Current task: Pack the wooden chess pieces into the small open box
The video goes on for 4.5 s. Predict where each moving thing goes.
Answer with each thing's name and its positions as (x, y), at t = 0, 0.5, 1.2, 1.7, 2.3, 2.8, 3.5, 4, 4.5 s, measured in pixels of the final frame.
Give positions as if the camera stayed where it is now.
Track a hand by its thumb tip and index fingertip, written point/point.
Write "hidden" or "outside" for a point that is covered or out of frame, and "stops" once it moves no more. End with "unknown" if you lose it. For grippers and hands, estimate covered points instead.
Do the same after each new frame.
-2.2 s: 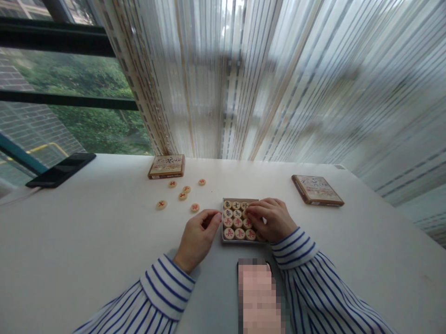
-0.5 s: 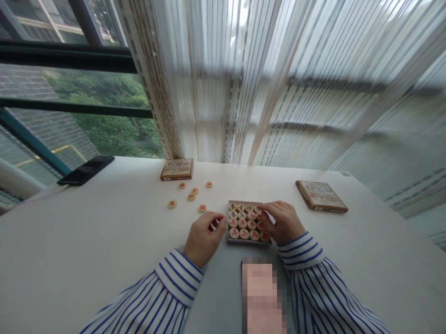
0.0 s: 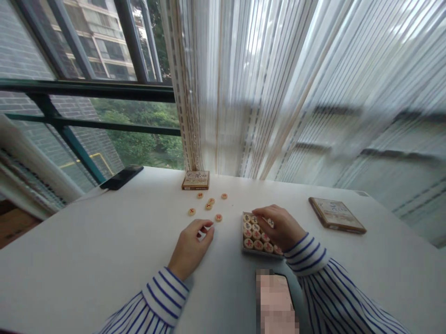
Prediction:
round wooden chess piece: (211, 201) (211, 201) (212, 200) (212, 202) (213, 205) (234, 212) (265, 215) (261, 220) (256, 223)
left hand: (213, 228)/(214, 226) (205, 206)/(206, 201) (203, 208)/(205, 198) (202, 206)/(203, 198) (210, 201)/(215, 202) (227, 210)/(229, 216) (242, 223)/(244, 228) stops
right hand: (258, 218)/(251, 216) (229, 206)/(222, 200) (216, 203)/(209, 199) (213, 205)/(210, 203) (214, 208)/(216, 206) (234, 217)/(234, 210) (266, 219)/(263, 212) (262, 222)/(258, 216) (257, 224)/(254, 219)

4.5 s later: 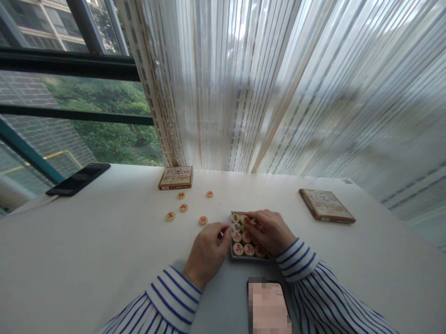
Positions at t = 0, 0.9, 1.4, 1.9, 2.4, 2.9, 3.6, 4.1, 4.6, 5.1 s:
round wooden chess piece: (203, 220) (203, 220) (203, 220) (203, 220) (203, 220) (213, 221) (233, 234) (235, 238) (236, 236) (240, 227)
left hand: (230, 230)/(232, 232) (230, 230)/(233, 233) (230, 230)/(232, 232) (222, 226)/(224, 225) (206, 224)/(199, 216) (214, 226)/(213, 217) (233, 242)/(231, 229) (234, 241)/(236, 232) (234, 238)/(230, 227) (227, 231)/(226, 228)
right hand: (247, 224)/(244, 219) (245, 228)/(242, 224) (249, 229)/(243, 225) (252, 225)/(243, 220) (246, 228)/(236, 223) (249, 230)/(242, 226) (239, 240)/(235, 232) (236, 244)/(240, 239) (238, 244)/(234, 239) (243, 227)/(242, 226)

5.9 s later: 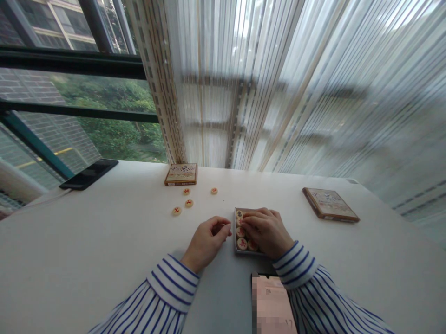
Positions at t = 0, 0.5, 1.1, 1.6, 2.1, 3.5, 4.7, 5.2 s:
round wooden chess piece: (214, 191) (214, 191) (214, 191) (212, 191) (227, 202) (245, 204) (241, 213) (240, 213)
left hand: (231, 227)/(232, 227) (226, 224)/(228, 226) (208, 200)/(211, 192) (205, 202)/(208, 195) (218, 201)/(221, 202) (232, 208)/(233, 208) (232, 213)/(234, 213) (232, 213)/(234, 214)
right hand: (242, 223)/(241, 223) (252, 213)/(249, 215) (227, 195)/(225, 193) (211, 191)/(214, 191) (228, 207)/(223, 199) (245, 209)/(242, 202) (241, 214)/(239, 216) (243, 213)/(239, 215)

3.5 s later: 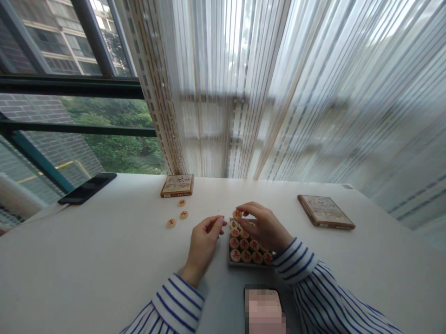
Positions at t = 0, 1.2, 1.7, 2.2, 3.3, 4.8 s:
round wooden chess piece: (238, 214) (235, 223) stops
round wooden chess piece: (171, 223) (171, 223) (171, 223) (171, 223) (170, 223) (231, 222)
left hand: (225, 218)/(226, 218) (226, 223)/(228, 223) (226, 223)/(228, 224) (225, 223)/(228, 224) (175, 224)/(174, 215) (229, 228)/(229, 220)
right hand: (238, 219)/(235, 212) (236, 223)/(234, 226) (237, 223)/(234, 225) (238, 221)/(235, 224) (222, 209)/(218, 209) (233, 222)/(230, 219)

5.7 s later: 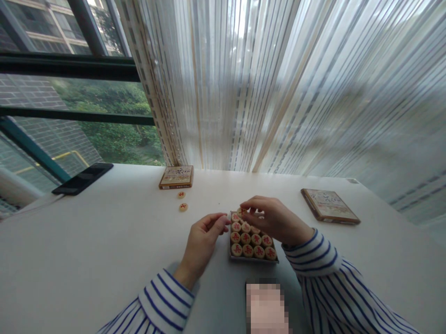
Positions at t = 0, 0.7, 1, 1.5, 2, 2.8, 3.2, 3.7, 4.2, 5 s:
round wooden chess piece: (181, 195) (181, 195) (181, 195) (181, 195) (181, 195) (181, 195) (182, 194) (183, 194) (211, 215) (240, 217)
left hand: (228, 218)/(228, 217) (226, 218)/(228, 223) (226, 218)/(228, 224) (226, 218)/(229, 223) (228, 221)/(229, 224) (172, 201)/(175, 197) (167, 203)/(172, 197) (166, 200)/(172, 195) (207, 213)/(210, 213) (238, 216)/(238, 215)
right hand: (242, 216)/(238, 212) (247, 218)/(244, 220) (246, 219)/(244, 222) (247, 219)/(242, 221) (248, 209)/(246, 213) (206, 198)/(205, 200) (178, 197)/(184, 194) (181, 197)/(182, 194) (211, 222)/(205, 211) (242, 212)/(236, 211)

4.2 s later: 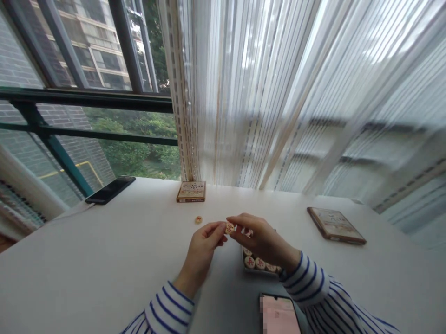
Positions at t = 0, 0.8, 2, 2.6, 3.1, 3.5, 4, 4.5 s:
round wooden chess piece: (229, 227) (255, 230) (267, 234) (266, 234) (266, 234) (266, 234) hidden hidden
left hand: (227, 225)/(229, 226) (254, 230)/(253, 229) (242, 227)/(237, 228) (243, 229)/(240, 231) (243, 229)/(242, 232) (243, 230)/(242, 233) (230, 231)/(228, 225) (202, 219)/(197, 219)
right hand: (231, 234)/(225, 223) (256, 226)/(251, 225) (268, 234)/(265, 236) (269, 236)/(265, 238) (270, 237)/(267, 242) (271, 233)/(266, 237) (259, 230)/(253, 231) (251, 234)/(245, 233)

